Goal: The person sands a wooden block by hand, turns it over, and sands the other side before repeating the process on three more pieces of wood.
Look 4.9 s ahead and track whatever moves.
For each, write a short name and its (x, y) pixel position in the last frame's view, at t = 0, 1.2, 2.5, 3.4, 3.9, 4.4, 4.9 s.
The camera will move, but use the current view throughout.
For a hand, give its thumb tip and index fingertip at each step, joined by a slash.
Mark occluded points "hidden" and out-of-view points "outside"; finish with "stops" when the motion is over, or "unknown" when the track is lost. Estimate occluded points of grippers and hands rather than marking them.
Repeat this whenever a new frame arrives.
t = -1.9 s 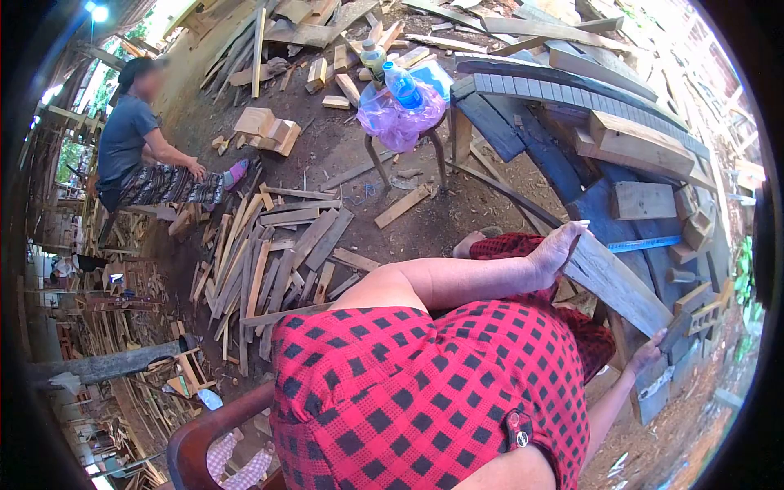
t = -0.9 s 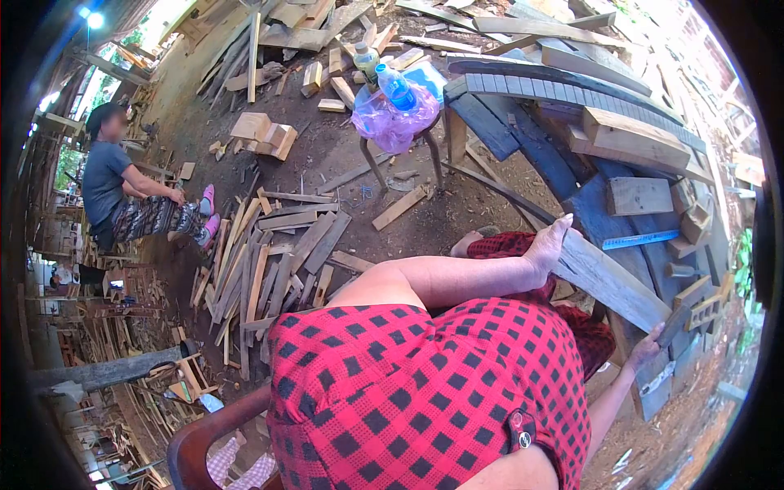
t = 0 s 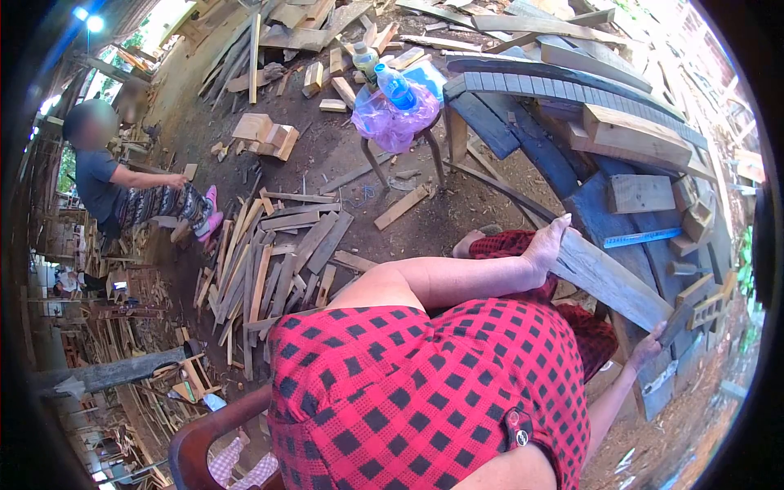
long gray-faced wooden block: (611, 279) (610, 280) (609, 281) (629, 291) (619, 288) (616, 293) (614, 294)
dark sanding block: (675, 323) (676, 322) (670, 304) (587, 268) (684, 324) stops
left hand: (565, 213)/(578, 236) (568, 214)/(578, 237) (570, 215)/(583, 239) (572, 211)/(588, 233) (590, 233)/(592, 244) (588, 254)/(585, 246) (585, 252)/(578, 250)
right hand: (663, 323)/(668, 323) (663, 323)/(671, 322) (654, 306)/(656, 310) (573, 289)/(592, 255) (675, 320)/(663, 336) (675, 321)/(662, 338) (670, 320)/(660, 345)

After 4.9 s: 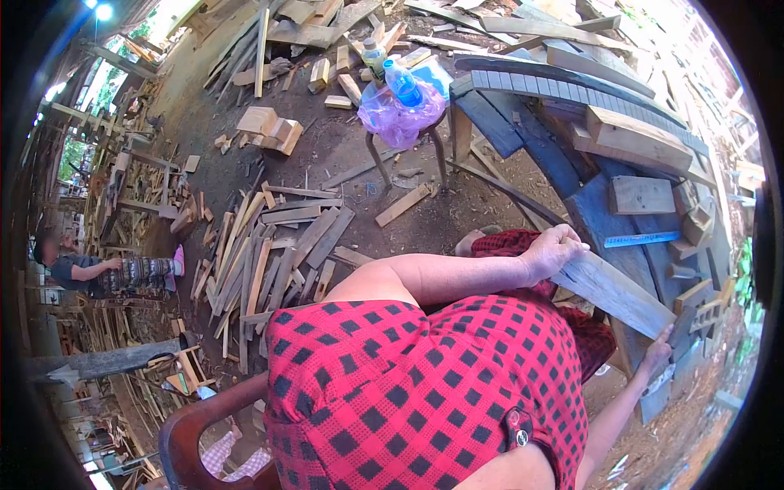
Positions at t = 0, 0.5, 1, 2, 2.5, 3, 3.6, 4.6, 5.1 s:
long gray-faced wooden block: (614, 292) (613, 290) (613, 291) (600, 278) (613, 284) (603, 280) (596, 274) (609, 270) (620, 279)
dark sanding block: (680, 326) (680, 326) (680, 326) (616, 286) (693, 321) (623, 291) (610, 279) (620, 279) (678, 337)
left hand: (586, 249)/(579, 247) (586, 247)/(577, 246) (583, 248)/(576, 246) (578, 241)/(577, 252) (574, 232)/(578, 246) (562, 238)/(570, 254) (561, 235)/(565, 250) (590, 223)/(582, 233) (593, 229)/(586, 234)
right hand: (668, 322)/(658, 347) (670, 324)/(658, 343) (668, 323)/(658, 345) (608, 299)/(622, 282) (673, 320)/(675, 322) (615, 298)/(631, 276) (611, 289)/(627, 269) (610, 289)/(630, 270) (666, 334)/(658, 351)

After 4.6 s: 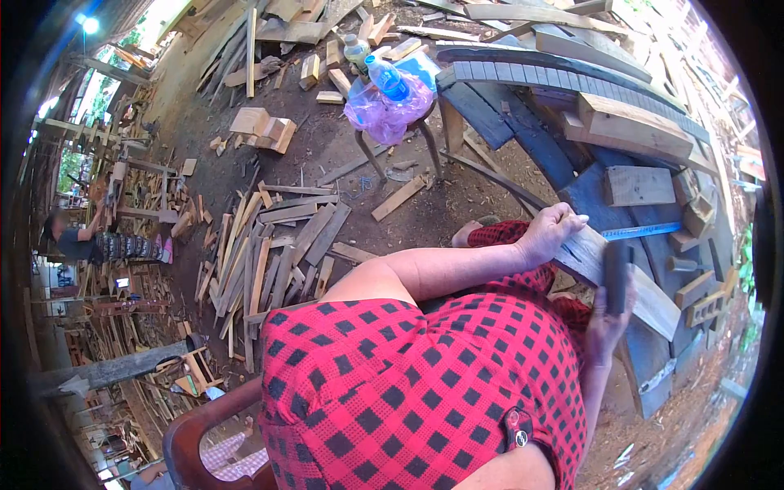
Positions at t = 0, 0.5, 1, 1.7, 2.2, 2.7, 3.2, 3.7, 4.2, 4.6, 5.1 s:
long gray-faced wooden block: (603, 268) (614, 279) (609, 279) (617, 282) (629, 261) (614, 262) (626, 277) (643, 295) (653, 302) (644, 283) (633, 271)
dark sanding block: (615, 277) (679, 332) (675, 315) (683, 330) (684, 332) (637, 270) (672, 322) (687, 319) (638, 299) (687, 338) (602, 260)
left hand: (582, 219)/(574, 229) (585, 226)/(578, 231) (583, 228)/(577, 232) (581, 229)/(574, 223) (596, 256)/(604, 216) (589, 274)/(607, 236) (589, 282)/(609, 247) (594, 293)/(618, 256) (591, 293)/(616, 253) (599, 260)/(600, 226) (576, 202)/(586, 222)
right hand: (605, 288)/(626, 268) (667, 329)/(659, 346) (659, 320)/(661, 319) (665, 328)/(660, 345) (680, 330)/(674, 328) (626, 286)/(629, 275) (653, 325)/(659, 328) (675, 322)/(684, 313) (621, 316)/(649, 290) (679, 341)/(667, 344) (588, 275)/(609, 248)

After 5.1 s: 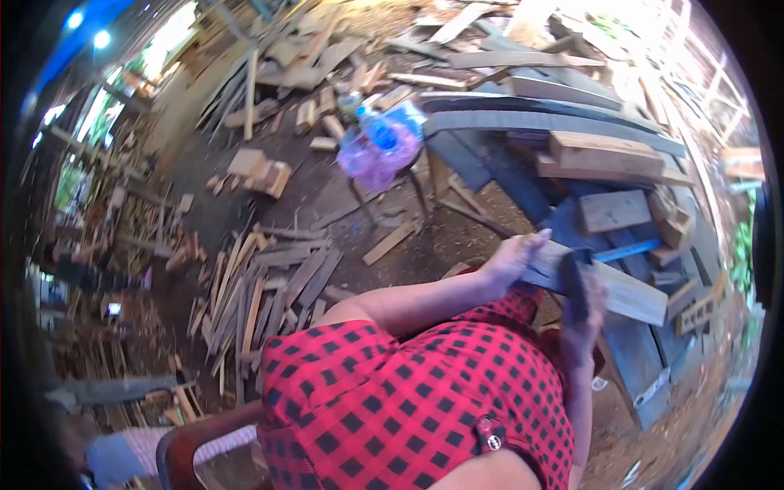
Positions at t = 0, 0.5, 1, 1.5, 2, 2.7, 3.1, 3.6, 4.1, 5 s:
long gray-faced wooden block: (605, 287) (589, 281) (592, 297) (598, 302) (593, 310) (602, 319) (607, 291) (640, 175) (598, 121) (589, 124)
dark sanding block: (575, 282) (667, 327) (634, 308) (677, 338) (661, 346) (661, 369) (648, 355) (646, 349) stops
left hand: (545, 231)/(557, 249) (548, 264)/(542, 246) (547, 303)/(560, 268) (545, 303)/(562, 269) (540, 289)/(561, 287) (548, 307)/(579, 288) (567, 278)/(576, 250) (577, 129)/(578, 132) (545, 83)/(545, 93) (502, 185)/(499, 203)
right hand: (563, 297)/(581, 269) (640, 339)/(656, 338) (620, 321)/(621, 326) (659, 348)/(665, 351) (654, 348)/(654, 358) (666, 370)/(654, 370) (640, 349)/(636, 356) (634, 349)/(646, 353) stops

